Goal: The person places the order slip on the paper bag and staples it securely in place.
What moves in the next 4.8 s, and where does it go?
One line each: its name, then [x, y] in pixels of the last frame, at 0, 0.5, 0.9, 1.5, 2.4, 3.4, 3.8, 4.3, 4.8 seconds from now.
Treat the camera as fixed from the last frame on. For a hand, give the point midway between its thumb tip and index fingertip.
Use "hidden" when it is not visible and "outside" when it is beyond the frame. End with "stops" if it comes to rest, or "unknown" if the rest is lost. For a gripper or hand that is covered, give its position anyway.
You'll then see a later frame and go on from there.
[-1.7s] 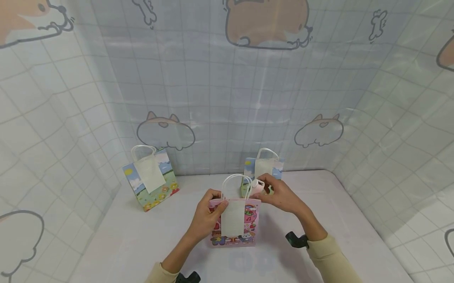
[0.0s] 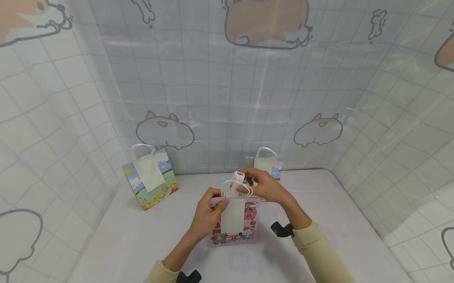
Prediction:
small pink stapler: [238, 182] [235, 188] [235, 191] [235, 193] [236, 195] stops
right hand: [232, 186] [229, 192] [229, 194] [229, 197] [229, 200] [229, 200] [228, 203] stops

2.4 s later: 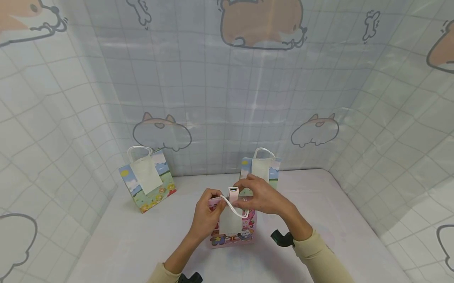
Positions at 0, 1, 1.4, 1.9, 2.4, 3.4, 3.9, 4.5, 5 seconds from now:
left hand: [218, 200] [223, 203] [223, 204] stops

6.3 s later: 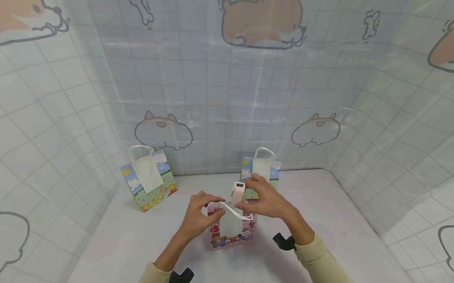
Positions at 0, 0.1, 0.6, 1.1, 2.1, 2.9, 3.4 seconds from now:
pink cartoon paper bag with white order slip: [231, 225] [231, 225] [230, 225] [229, 222] [220, 208] [215, 193] [214, 186]
small pink stapler: [238, 193] [240, 192] [247, 189] [257, 187] [261, 208] [259, 228] [259, 234]
left hand: [218, 208] [216, 209] [212, 213] [207, 212] [197, 198] [193, 184] [192, 177]
right hand: [230, 200] [231, 199] [238, 195] [249, 192] [255, 214] [256, 234] [256, 235]

